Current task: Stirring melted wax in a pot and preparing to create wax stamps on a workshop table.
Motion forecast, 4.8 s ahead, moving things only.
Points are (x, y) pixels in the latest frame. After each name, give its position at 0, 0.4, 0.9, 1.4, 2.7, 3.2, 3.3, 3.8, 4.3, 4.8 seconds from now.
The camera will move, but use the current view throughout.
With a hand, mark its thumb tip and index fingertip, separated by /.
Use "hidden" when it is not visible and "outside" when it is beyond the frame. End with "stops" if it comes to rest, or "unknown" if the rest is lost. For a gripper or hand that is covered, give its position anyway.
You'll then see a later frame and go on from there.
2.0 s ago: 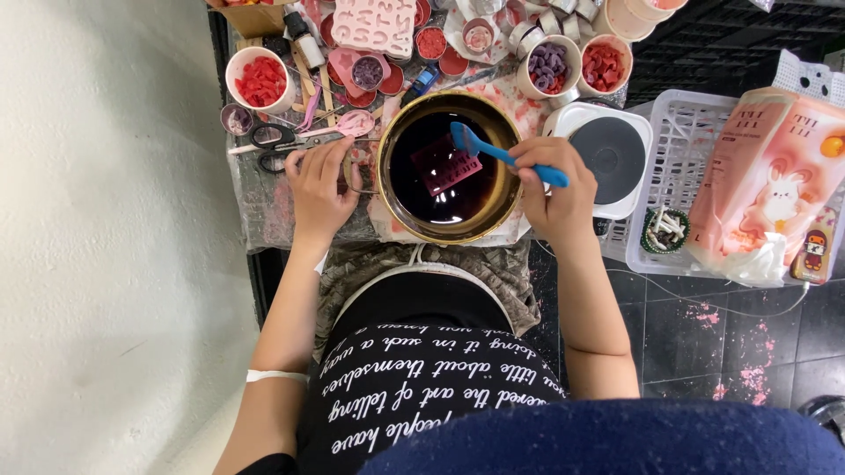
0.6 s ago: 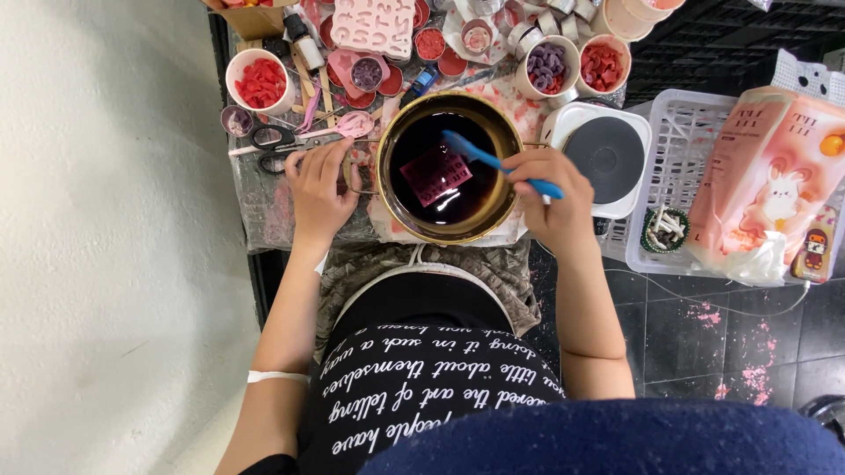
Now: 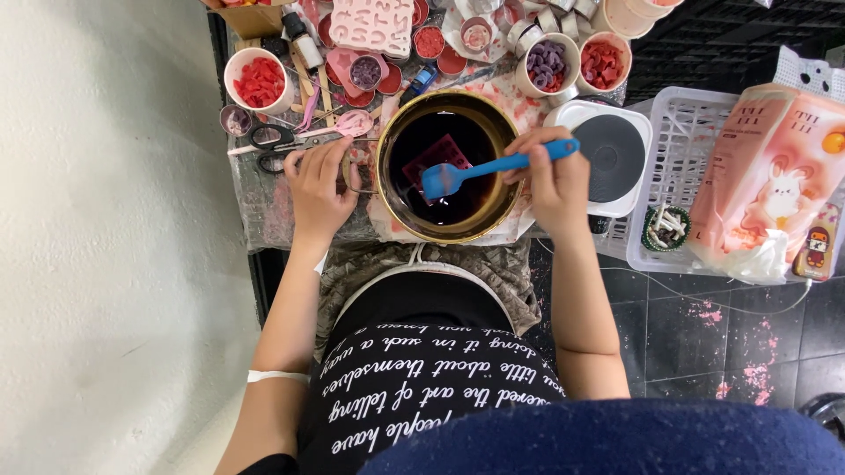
blue silicone spatula: (499, 165) (554, 146) (536, 147) (493, 143) (487, 183) (481, 183) (483, 182) (481, 182) (515, 160) (504, 197)
right hand: (538, 144)/(526, 147) (599, 126)/(588, 129) (571, 127)/(561, 130) (529, 114)/(521, 117) (494, 192)/(503, 185) (487, 195)/(497, 189) (487, 194)/(498, 188) (485, 195)/(493, 189) (535, 154)/(532, 155) (536, 203)/(531, 199)

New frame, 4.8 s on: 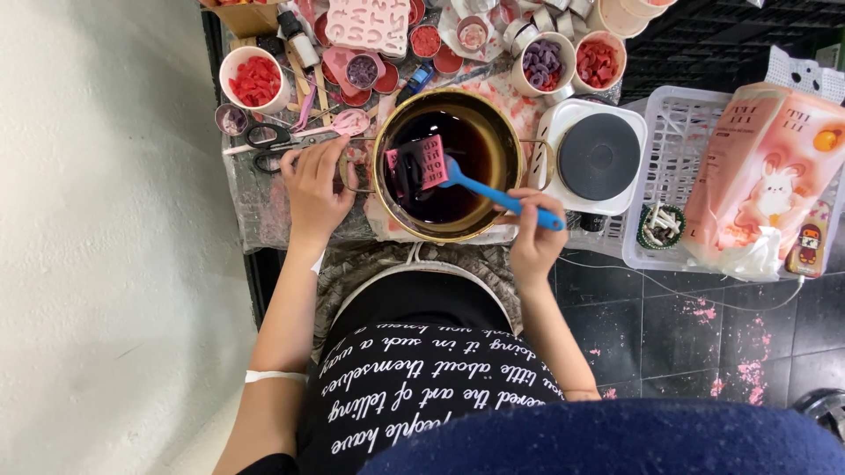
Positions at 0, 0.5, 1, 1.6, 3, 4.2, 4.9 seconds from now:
blue silicone spatula: (498, 197) (481, 198) (485, 200) (486, 200) (510, 203) stops
small pink alphabet mold: (417, 166) (418, 156) (417, 156) (417, 158) (449, 157) stops
thin pink stick tool: (306, 108) (306, 108) (306, 108) (306, 108) (296, 101) (405, 185) (430, 182)
left hand: (349, 162)/(343, 137) (346, 163)/(341, 137) (345, 164)/(340, 138) (345, 164)/(339, 138) (289, 119)/(284, 114) (416, 180)/(416, 163) (443, 195)/(451, 179)
right hand: (529, 203)/(524, 198) (516, 213)/(511, 208) (523, 213)/(517, 208) (529, 217)/(522, 211) (560, 226)/(551, 220) (564, 227)/(555, 221) (568, 227)/(557, 221)

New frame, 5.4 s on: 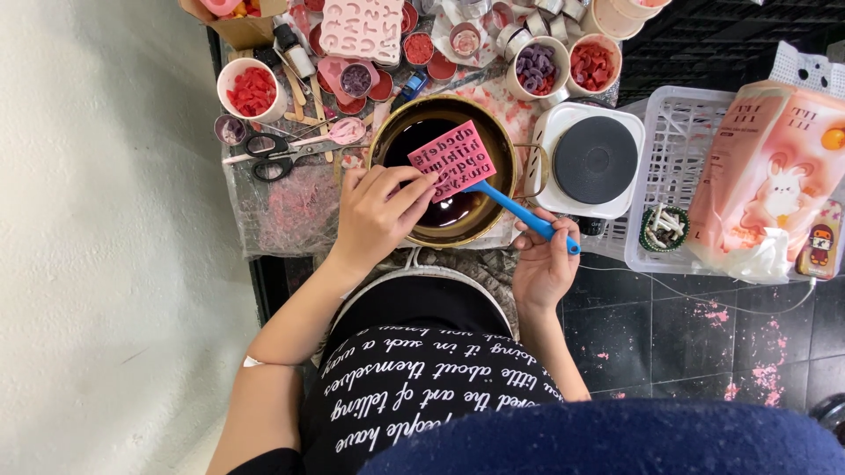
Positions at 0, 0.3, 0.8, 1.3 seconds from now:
left hand: (429, 191)/(432, 176) (428, 185)/(432, 170) (430, 183)/(432, 168) (432, 169)/(437, 155)

